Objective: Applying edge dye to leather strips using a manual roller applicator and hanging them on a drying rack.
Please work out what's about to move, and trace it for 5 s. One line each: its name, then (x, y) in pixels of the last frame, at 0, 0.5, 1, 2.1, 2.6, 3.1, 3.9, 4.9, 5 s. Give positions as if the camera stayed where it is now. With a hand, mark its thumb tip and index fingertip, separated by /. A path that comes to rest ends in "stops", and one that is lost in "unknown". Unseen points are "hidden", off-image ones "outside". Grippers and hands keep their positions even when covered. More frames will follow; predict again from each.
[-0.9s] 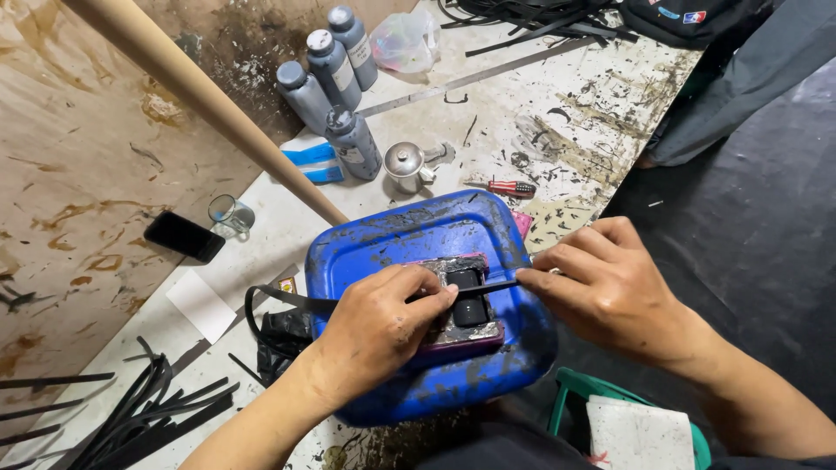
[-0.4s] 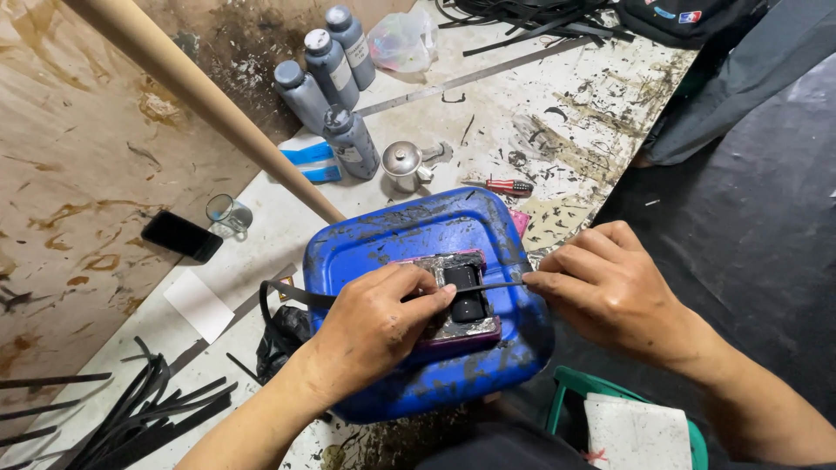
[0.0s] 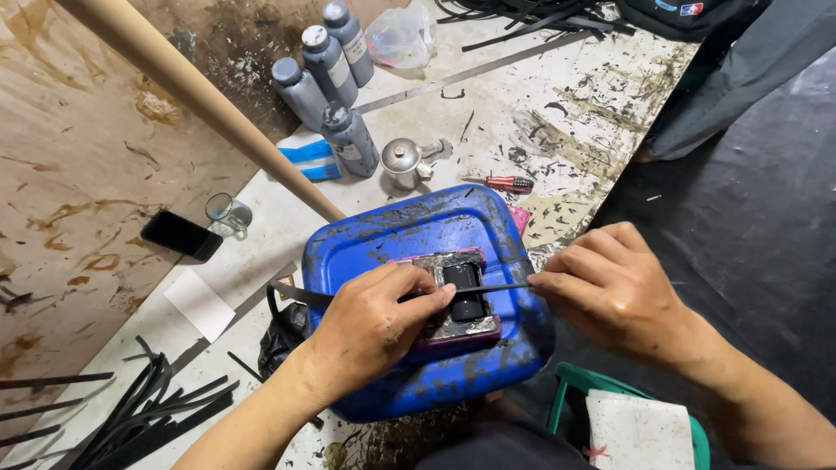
black leather strip: (475, 289) (480, 290) (487, 289) (485, 289) (487, 289) (487, 290) (483, 294) (485, 294) (495, 295)
left hand: (434, 295)/(450, 293) (429, 295)/(447, 297) (430, 296)/(451, 295) (435, 297)/(451, 299) (433, 299)/(445, 303) (438, 300)/(450, 296) (434, 302)/(451, 297) (433, 302)/(443, 309) (429, 302)/(441, 310)
right hand: (534, 289)/(535, 278) (544, 288)/(540, 279) (536, 290)/(536, 282) (535, 288)/(536, 288) (537, 288)/(544, 289) (532, 294)/(533, 283) (513, 299)/(515, 288) (514, 292)/(521, 294) (550, 289)/(556, 292)

